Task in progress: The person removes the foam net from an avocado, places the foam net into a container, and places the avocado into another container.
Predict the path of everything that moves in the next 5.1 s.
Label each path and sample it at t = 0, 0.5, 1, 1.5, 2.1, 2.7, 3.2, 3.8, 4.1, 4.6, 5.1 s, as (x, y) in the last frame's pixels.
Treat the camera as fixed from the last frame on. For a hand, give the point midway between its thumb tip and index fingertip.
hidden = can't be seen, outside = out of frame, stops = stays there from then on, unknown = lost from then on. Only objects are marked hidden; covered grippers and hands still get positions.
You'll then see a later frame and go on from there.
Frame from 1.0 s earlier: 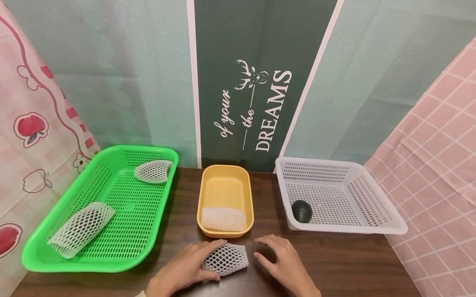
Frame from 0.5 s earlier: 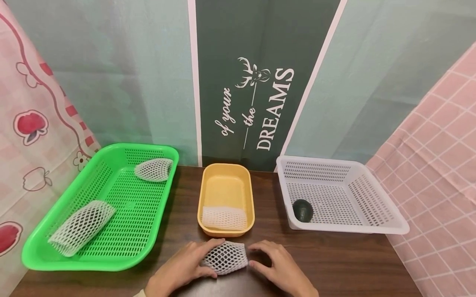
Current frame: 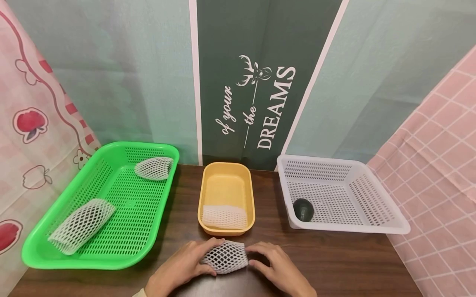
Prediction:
dark green avocado: (224, 257) (225, 257) (230, 258) (234, 257) (237, 257) (243, 249) (259, 246) (280, 226) (288, 219) (304, 208) (315, 203)
white foam net: (225, 257) (225, 257) (225, 258) (224, 257) (225, 257) (223, 252) (221, 251) (229, 241) (229, 232) (228, 217) (232, 210)
left hand: (226, 262) (224, 262) (223, 263) (220, 264) (221, 262) (214, 256) (210, 253) (215, 240) (216, 230) (217, 213) (222, 207)
right hand: (250, 260) (249, 257) (243, 259) (238, 260) (237, 258) (246, 250) (262, 246) (284, 229) (294, 222) (312, 210) (322, 204)

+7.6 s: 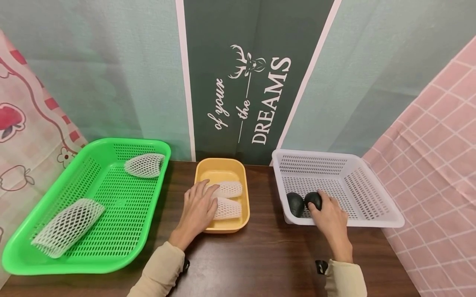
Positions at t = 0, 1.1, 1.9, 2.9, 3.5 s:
dark green avocado: (314, 202) (317, 207) (321, 210) stops
left hand: (221, 194) (212, 207) (187, 201) (121, 167) (102, 166)
right hand: (322, 198) (319, 198) (289, 198) stops

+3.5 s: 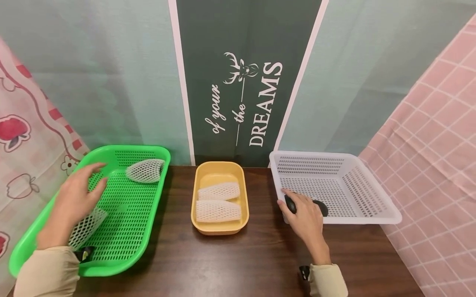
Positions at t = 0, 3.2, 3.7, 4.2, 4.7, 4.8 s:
dark green avocado: (85, 226) hidden hidden hidden (106, 202) (110, 201)
white foam net: (85, 229) hidden hidden hidden (103, 205) (108, 203)

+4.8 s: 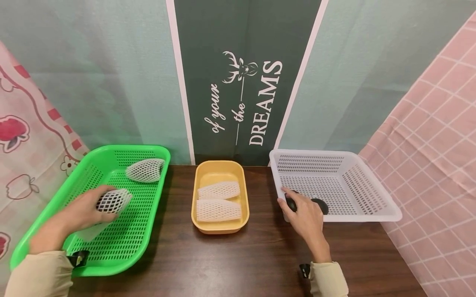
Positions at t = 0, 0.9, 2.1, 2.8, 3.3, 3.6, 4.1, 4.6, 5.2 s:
dark green avocado: (110, 202) (146, 203) (211, 246) (226, 259) (229, 259) (228, 256) (227, 255) stops
white foam net: (108, 207) (148, 203) (214, 246) (228, 259) (231, 259) (229, 256) (227, 255) (225, 255) (222, 255)
left hand: (118, 205) (156, 201) (220, 247) (235, 261) (240, 262) (237, 259) (228, 256) (226, 254) (224, 254)
right hand: (286, 195) (287, 197) (286, 195) (286, 196) (286, 195) (286, 195) (287, 195) (288, 196) (283, 206)

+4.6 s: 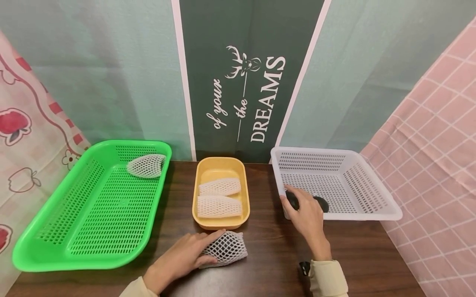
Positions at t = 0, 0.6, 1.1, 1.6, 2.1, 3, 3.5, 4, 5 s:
dark green avocado: (225, 247) (225, 247) (226, 247) (228, 247) (234, 247) (247, 238) (267, 216) (297, 197) (335, 191)
white foam net: (225, 249) (222, 249) (221, 249) (220, 249) (220, 250) (212, 241) (212, 230) (211, 211) (208, 184)
left hand: (226, 249) (223, 249) (222, 250) (221, 250) (220, 252) (210, 241) (204, 226) (203, 208) (197, 183)
right hand: (289, 193) (283, 202) (260, 230) (241, 247) (236, 250) (252, 242) (275, 221) (307, 201) (343, 191)

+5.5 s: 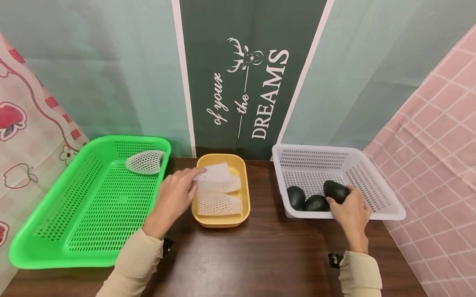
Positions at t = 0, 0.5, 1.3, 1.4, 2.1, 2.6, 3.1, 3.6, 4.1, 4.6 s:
white foam net: (213, 177) (216, 170) (223, 166) (223, 166) (219, 165) stops
left hand: (202, 175) (208, 168) (218, 167) (216, 166) (213, 163) (207, 159) (189, 152) (172, 153) (164, 156) (159, 161)
right hand: (347, 192) (348, 193) (348, 193) (348, 192) (341, 193) (338, 193) stops

